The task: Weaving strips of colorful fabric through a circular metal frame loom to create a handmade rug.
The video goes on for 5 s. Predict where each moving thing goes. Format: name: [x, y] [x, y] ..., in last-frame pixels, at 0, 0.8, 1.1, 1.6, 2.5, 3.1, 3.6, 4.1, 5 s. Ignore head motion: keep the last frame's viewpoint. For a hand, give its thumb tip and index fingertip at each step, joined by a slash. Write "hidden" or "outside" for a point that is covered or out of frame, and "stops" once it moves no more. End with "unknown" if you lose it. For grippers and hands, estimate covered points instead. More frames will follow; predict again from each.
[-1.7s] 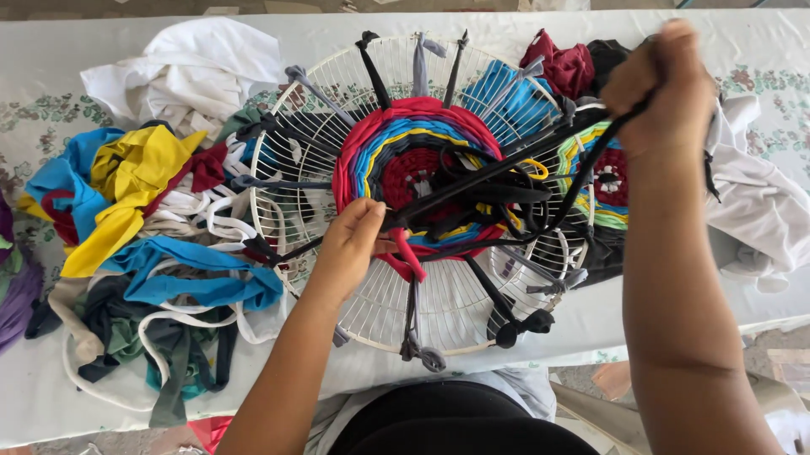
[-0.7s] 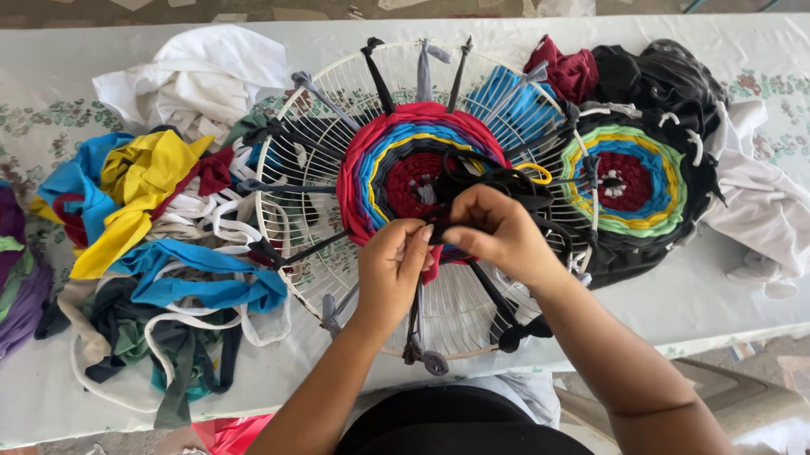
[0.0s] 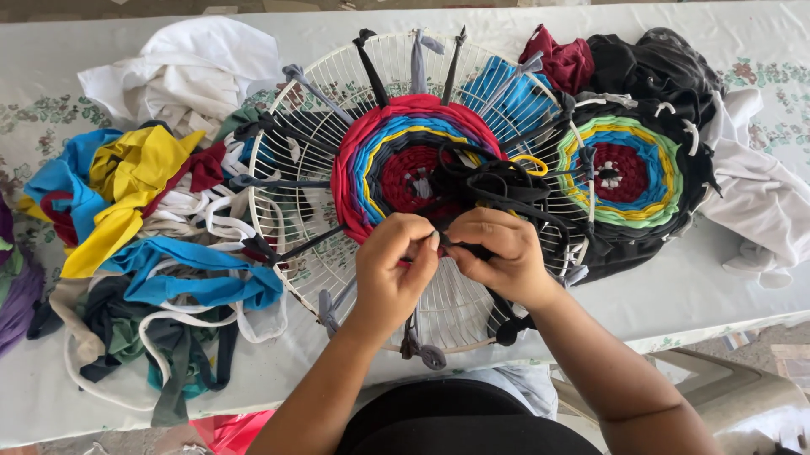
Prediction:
long black fabric strip: [496, 190] [492, 186] [493, 189] [488, 181] [487, 182] [479, 185] [477, 202] [458, 203] [406, 143]
left hand: [436, 242]/[433, 238] [435, 235]/[431, 234] [432, 238]/[442, 247] [428, 235]/[435, 233] [438, 255]/[424, 246] [399, 198]/[407, 198] [443, 237]/[443, 196] [440, 215]/[429, 201] [450, 159]/[448, 156]
right hand: [451, 251]/[454, 238] [453, 248]/[453, 231] [460, 261]/[457, 254] [467, 210]/[468, 211] [453, 248]/[450, 235] [478, 266]/[456, 225] [514, 232]/[490, 217] [489, 223]/[464, 189] [458, 222]/[438, 156]

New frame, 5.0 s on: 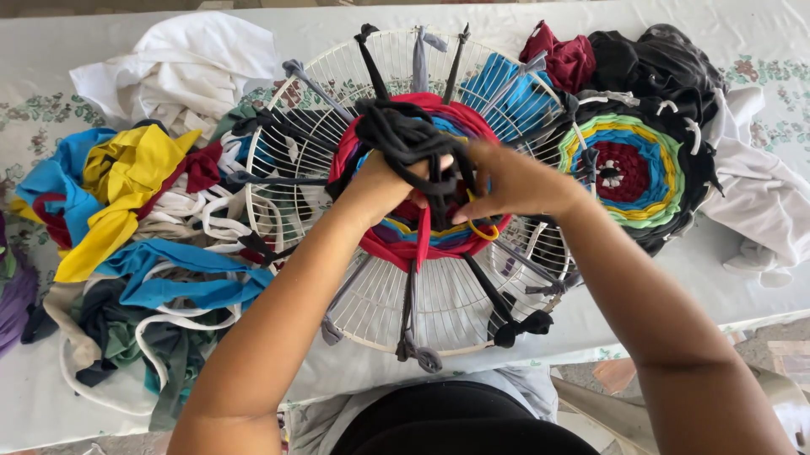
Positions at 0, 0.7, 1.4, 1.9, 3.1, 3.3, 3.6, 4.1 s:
long black fabric strip: [405, 142] [376, 167] [480, 241] [446, 304] [470, 240] [431, 258] [555, 169] [477, 230]
left hand: [450, 159]/[447, 155] [399, 169]/[392, 133] [501, 250]/[520, 208] [469, 290]/[471, 264] [432, 287]/[426, 279] [429, 284]/[424, 282] stops
right hand: [458, 223]/[437, 156] [501, 210]/[488, 166] [506, 242]/[504, 234] [483, 323]/[452, 263] [501, 246]/[477, 202] [465, 291]/[437, 259] [596, 153]/[588, 140] [465, 272]/[444, 242]

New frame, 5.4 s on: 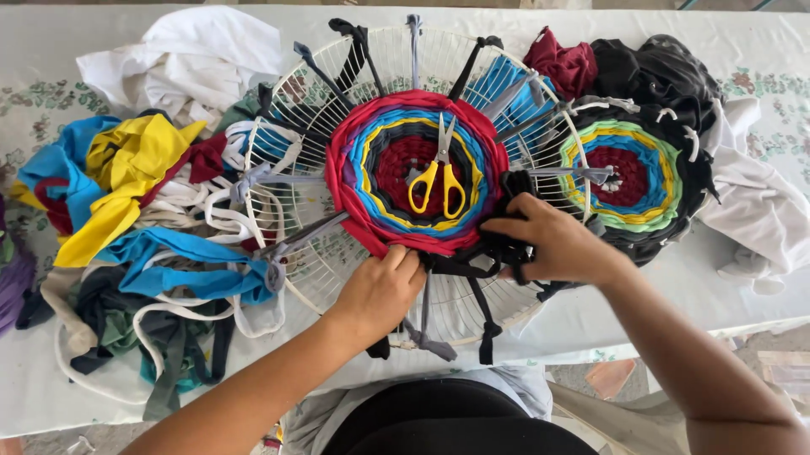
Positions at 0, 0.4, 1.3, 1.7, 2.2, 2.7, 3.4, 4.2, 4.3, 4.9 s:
long black fabric strip: [504, 240] [493, 259] [504, 242] [517, 228] [527, 204] [512, 256] [450, 278] [447, 274] [461, 265] [443, 254]
left hand: [407, 285]/[411, 276] [380, 278]/[390, 269] [434, 267]/[436, 255] [521, 267]/[504, 170] [513, 206]/[516, 189] [487, 273]/[488, 269] [437, 309]/[446, 290] [421, 309]/[433, 298] [418, 305]/[435, 286] [375, 276]/[382, 263]
right hand: [509, 273]/[486, 228] [519, 256]/[477, 230] [525, 238]/[523, 223] [498, 241]/[510, 172] [562, 208]/[552, 195] [527, 244]/[494, 228] [467, 298]/[448, 256] [476, 294]/[465, 261] [484, 271]/[479, 249] [480, 283]/[439, 251]

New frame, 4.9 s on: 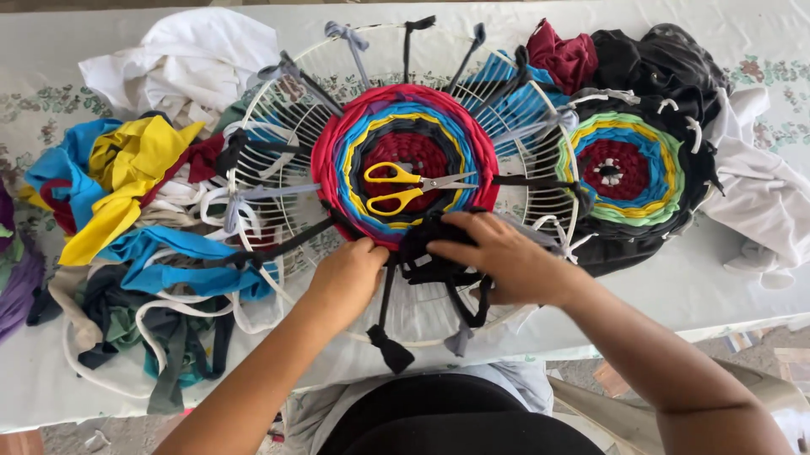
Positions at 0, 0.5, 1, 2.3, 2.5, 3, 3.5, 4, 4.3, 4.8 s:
long black fabric strip: [440, 253] [494, 227] [480, 262] [454, 296] [451, 303] [430, 289] [525, 191] [455, 268] [521, 232] [521, 237]
left hand: [374, 275]/[382, 262] [489, 286]/[482, 201] [457, 285]/[455, 258] [439, 320]/[441, 263] [424, 293]/[433, 274] [438, 293]/[438, 264] [389, 287]/[405, 259] [392, 272]/[403, 257] [395, 278]/[399, 256] [415, 272]/[414, 233]
right hand: [479, 281]/[436, 250] [484, 251]/[485, 207] [509, 278]/[487, 241] [459, 293]/[451, 281] [475, 276]/[460, 268] [444, 312]/[428, 245] [534, 197]/[529, 168] [475, 298]/[456, 266] [525, 249]/[518, 219] [550, 221]/[538, 207]

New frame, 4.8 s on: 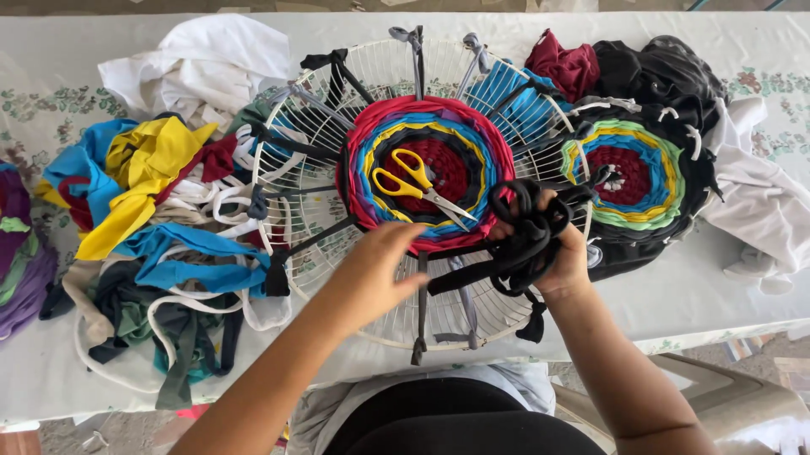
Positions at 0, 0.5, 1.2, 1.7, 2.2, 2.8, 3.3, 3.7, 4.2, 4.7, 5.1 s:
long black fabric strip: [525, 238] [510, 247] [491, 304] [444, 290] [436, 286] [513, 241] [483, 268] [506, 246] [512, 273] [453, 297] [446, 287]
left hand: [421, 271]/[420, 232] [513, 271]/[497, 187] [481, 344]/[483, 273] [429, 281]/[427, 268] [428, 285]/[438, 256] [380, 279]/[385, 277] [394, 291]/[391, 261] [435, 283]/[427, 240] [519, 287]/[500, 239] [440, 319]/[454, 284] [448, 295]/[460, 265]
right hand: [554, 222]/[542, 208] [535, 237]/[512, 232] [508, 288]/[494, 266] [458, 313]/[434, 261] [457, 297]/[439, 249] [540, 240]/[507, 219] [487, 290]/[470, 248] [514, 242]/[498, 222] [524, 271]/[492, 201] [482, 307]/[452, 257] [450, 315]/[439, 251]

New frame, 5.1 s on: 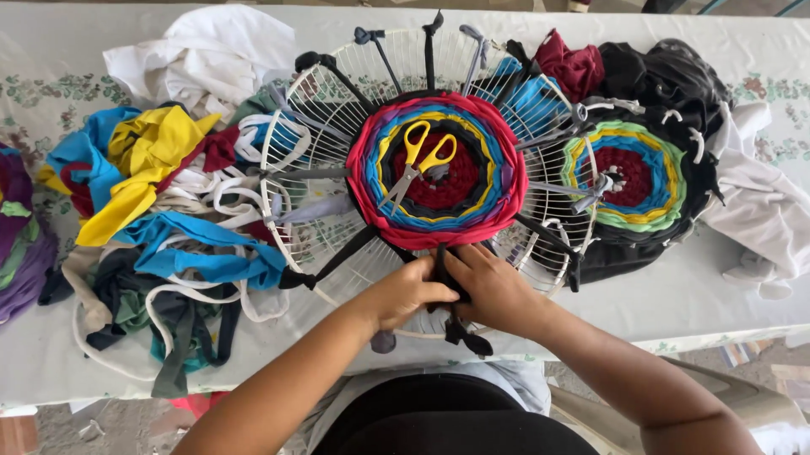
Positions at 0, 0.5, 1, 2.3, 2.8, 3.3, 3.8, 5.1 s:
round white wire loom with woven rug: [435, 172] [432, 178] [433, 179] [435, 181] [432, 181] [430, 185] [428, 180] [423, 183]
long black fabric strip: [447, 288] [487, 250] [472, 273] [462, 270] [521, 236] [505, 263] [465, 291] [495, 295]
left hand: [449, 296]/[461, 266] [378, 269]/[392, 249] [478, 301]/[468, 224] [418, 295]/[428, 257] [405, 269]/[410, 253] [507, 289]/[504, 233] [446, 285]/[445, 277] [386, 273]/[391, 260]
right hand: [450, 316]/[441, 252] [503, 265]/[482, 231] [493, 279]/[480, 237] [482, 280]/[455, 245] [532, 239]/[533, 200] [514, 274]/[495, 209] [497, 299]/[466, 263] [472, 285]/[468, 240]

